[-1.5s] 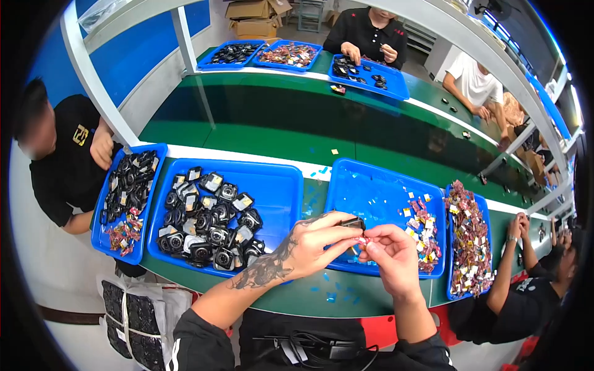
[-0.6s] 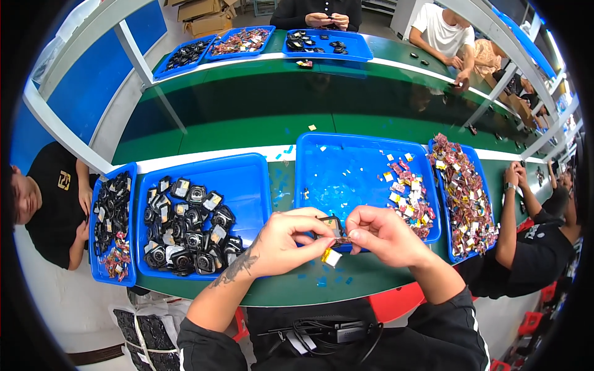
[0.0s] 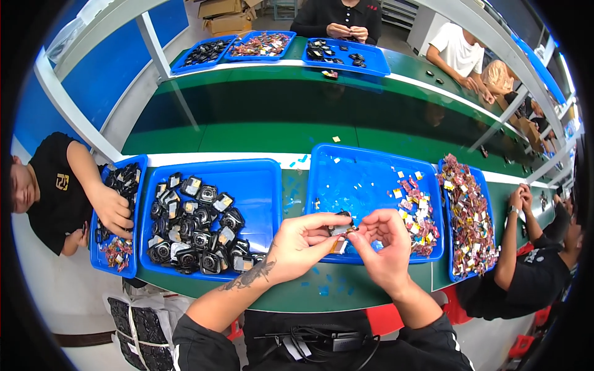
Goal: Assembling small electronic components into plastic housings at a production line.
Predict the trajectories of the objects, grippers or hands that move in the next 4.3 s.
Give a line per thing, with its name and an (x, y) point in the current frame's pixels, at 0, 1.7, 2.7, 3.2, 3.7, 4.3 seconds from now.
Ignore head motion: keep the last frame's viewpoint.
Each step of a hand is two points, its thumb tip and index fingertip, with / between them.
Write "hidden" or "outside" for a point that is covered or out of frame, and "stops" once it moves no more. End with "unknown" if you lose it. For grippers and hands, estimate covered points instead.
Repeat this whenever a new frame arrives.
black plastic housing: (342, 224) (386, 131) stops
red circuit board with battery: (342, 239) (392, 135) stops
black plastic housing: hidden (330, 211) (327, 224) (318, 219) (333, 223) (335, 216)
left hand: (338, 238)/(348, 222) (325, 207)/(322, 192) (346, 242)/(346, 236) (340, 231)/(340, 223) (330, 224)/(331, 210) (334, 224)/(341, 204)
right hand: (350, 235)/(365, 220) (390, 191)/(391, 184) (349, 224)/(356, 223) (344, 226)/(355, 227) (350, 223)/(348, 214) (348, 224)/(350, 219)

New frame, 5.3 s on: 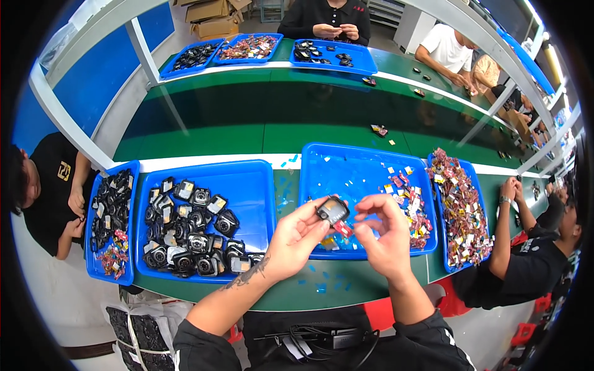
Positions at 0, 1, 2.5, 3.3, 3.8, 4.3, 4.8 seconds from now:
black plastic housing: (332, 211) (331, 225) (348, 128) stops
red circuit board with battery: (340, 230) (335, 235) (342, 125) stops
black plastic housing: (226, 223) (226, 223) (264, 200) (300, 211) (290, 207) (291, 200) (305, 207)
red circuit board with battery: hidden hidden hidden (405, 179) (406, 180) (404, 179) (327, 218)
left hand: (330, 226)/(336, 199) (332, 238)/(341, 221) (259, 214)/(269, 203) (303, 206)/(303, 199) (299, 209)/(304, 199) (307, 214)/(311, 206) (328, 226)/(327, 218)
right hand: (348, 226)/(359, 217) (342, 233)/(353, 217) (306, 150)/(301, 157) (407, 193)/(409, 187) (413, 187)/(416, 185) (406, 189)/(405, 185) (333, 215)/(330, 210)

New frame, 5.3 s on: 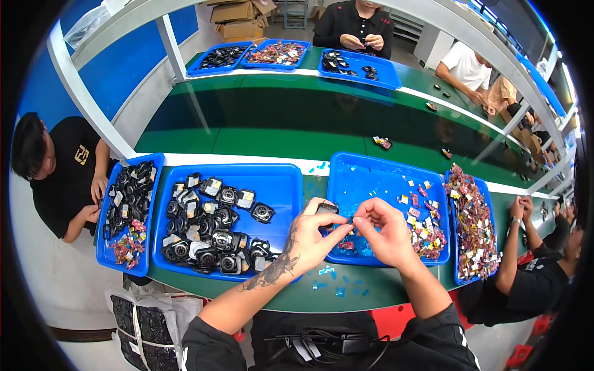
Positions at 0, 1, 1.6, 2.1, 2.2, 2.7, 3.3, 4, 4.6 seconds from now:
black plastic housing: (326, 212) (331, 211) (327, 212) (321, 209) (313, 203) (341, 219) (348, 216) (351, 219) (349, 209)
red circuit board with battery: (351, 224) (348, 227) (355, 223) (344, 225) (349, 231) (343, 235) (346, 236) (350, 238) (356, 235)
left hand: (346, 230)/(344, 221) (341, 223)/(344, 221) (338, 217)/(340, 200) (325, 211)/(321, 196) (319, 205)/(315, 191) (339, 224)/(341, 212) (339, 224)/(348, 207) (343, 230)/(350, 210) (337, 233)/(353, 213)
right hand: (355, 221)/(357, 218) (355, 230)/(351, 218) (368, 220)/(365, 212) (350, 224)/(350, 217) (352, 228)/(352, 220) (354, 219)/(354, 210) (350, 226)/(354, 222) (350, 226)/(357, 225) (363, 233)/(368, 223)

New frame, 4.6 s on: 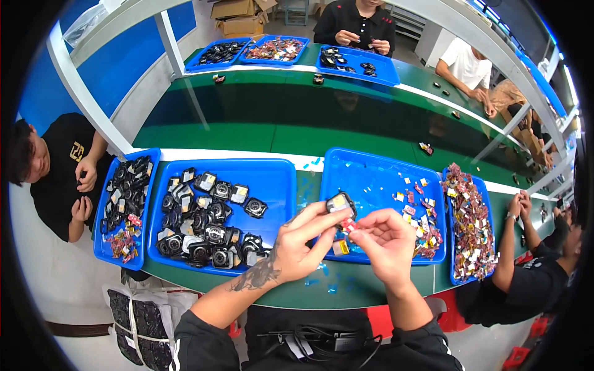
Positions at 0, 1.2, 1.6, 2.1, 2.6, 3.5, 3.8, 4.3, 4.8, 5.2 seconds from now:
black plastic housing: (340, 205) (344, 235) (346, 215) (336, 216) (324, 216) (360, 144) stops
red circuit board with battery: (346, 231) (341, 223) (339, 223) (325, 220) (315, 221) (356, 140) stops
black plastic housing: (254, 208) (254, 208) (254, 208) (254, 208) (254, 208) (296, 181) (320, 192) (309, 194) (322, 198) (333, 210)
red circuit board with battery: (336, 240) (336, 240) (336, 240) (336, 240) (336, 240) (336, 240) (337, 242) (344, 225) (363, 223) (348, 233)
left hand: (330, 229)/(345, 209) (344, 234)/(350, 226) (338, 234)/(345, 210) (337, 230)/(331, 199) (335, 226)/(328, 200) (282, 173)/(301, 170) (321, 197)/(321, 168) (314, 196)/(323, 180) (341, 231)/(343, 211) (352, 243)/(351, 228)
right hand: (356, 230)/(361, 220) (352, 234)/(364, 218) (352, 230)/(364, 217) (348, 228)/(356, 204) (342, 223)/(348, 203) (354, 238)/(357, 228) (350, 249)/(352, 242) (364, 226)/(366, 224) (374, 219)/(375, 220) (360, 228)/(360, 224)

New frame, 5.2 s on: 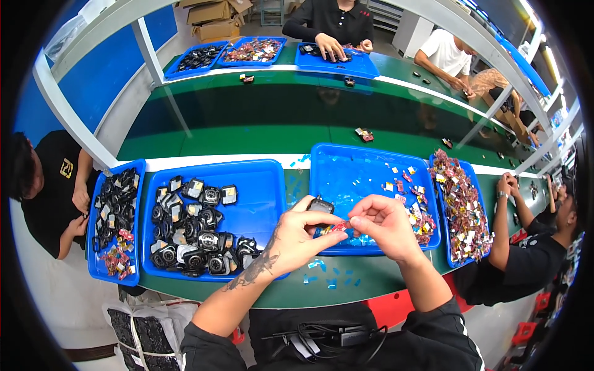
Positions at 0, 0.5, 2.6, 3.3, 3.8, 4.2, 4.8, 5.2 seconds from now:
black plastic housing: (320, 207) (312, 216) (300, 216) (324, 207) (327, 203) (328, 205) (319, 197) (324, 207)
red circuit board with battery: (338, 227) (329, 233) (309, 227) (332, 228) (328, 220) (327, 219) (326, 217) (329, 228)
left hand: (342, 237)/(340, 223) (324, 238)/(325, 232) (300, 212)/(299, 203) (316, 210)/(322, 201) (319, 217)/(325, 200) (319, 221)/(325, 202) (311, 212)/(308, 187) (321, 226)/(331, 209)
right hand: (349, 222)/(348, 218) (333, 221)/(332, 223) (322, 224)/(318, 215) (331, 218)/(335, 211) (330, 215)/(332, 208) (330, 215)/(334, 211) (334, 224)/(334, 213) (335, 227)/(334, 220)

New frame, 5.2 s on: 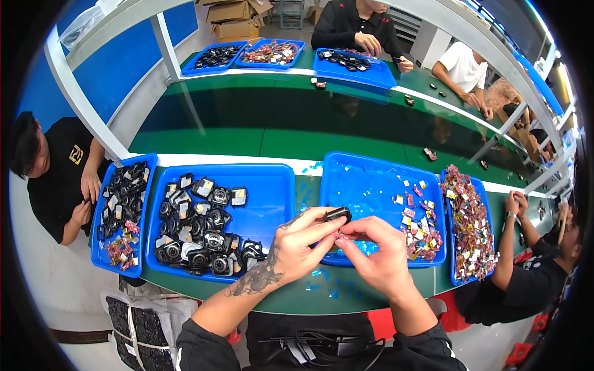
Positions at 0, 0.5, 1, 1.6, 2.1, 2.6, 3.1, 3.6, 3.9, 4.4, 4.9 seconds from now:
black plastic housing: (337, 215) (341, 221) (347, 221) (342, 189) (368, 166) (393, 142) stops
red circuit board with battery: (341, 237) (341, 243) (342, 239) (339, 203) (364, 171) (389, 137) stops
black plastic housing: (238, 196) (238, 196) (238, 196) (238, 196) (272, 189) (310, 205) (316, 214) (321, 224) (311, 222) (325, 222) (310, 220)
red circuit board with battery: hidden hidden hidden hidden hidden hidden (415, 192) (336, 246) (330, 244) (345, 237) hidden
left hand: (332, 234)/(344, 218) (339, 240)/(345, 230) (343, 242)/(348, 221) (297, 216)/(303, 186) (270, 204)/(272, 175) (311, 202)/(310, 192) (318, 209)/(324, 201) (329, 246)/(333, 239) (325, 241)/(325, 237) (338, 239)/(337, 232) (326, 235)/(325, 233)
right hand: (346, 237)/(346, 230) (358, 234)/(357, 232) (352, 237)/(369, 218) (351, 193)/(354, 169) (340, 148)/(342, 145) (399, 203)/(401, 199) (415, 201)/(413, 199) (341, 235)/(344, 232) (336, 231)/(342, 226) (353, 228)/(354, 223) (373, 222)/(368, 206)

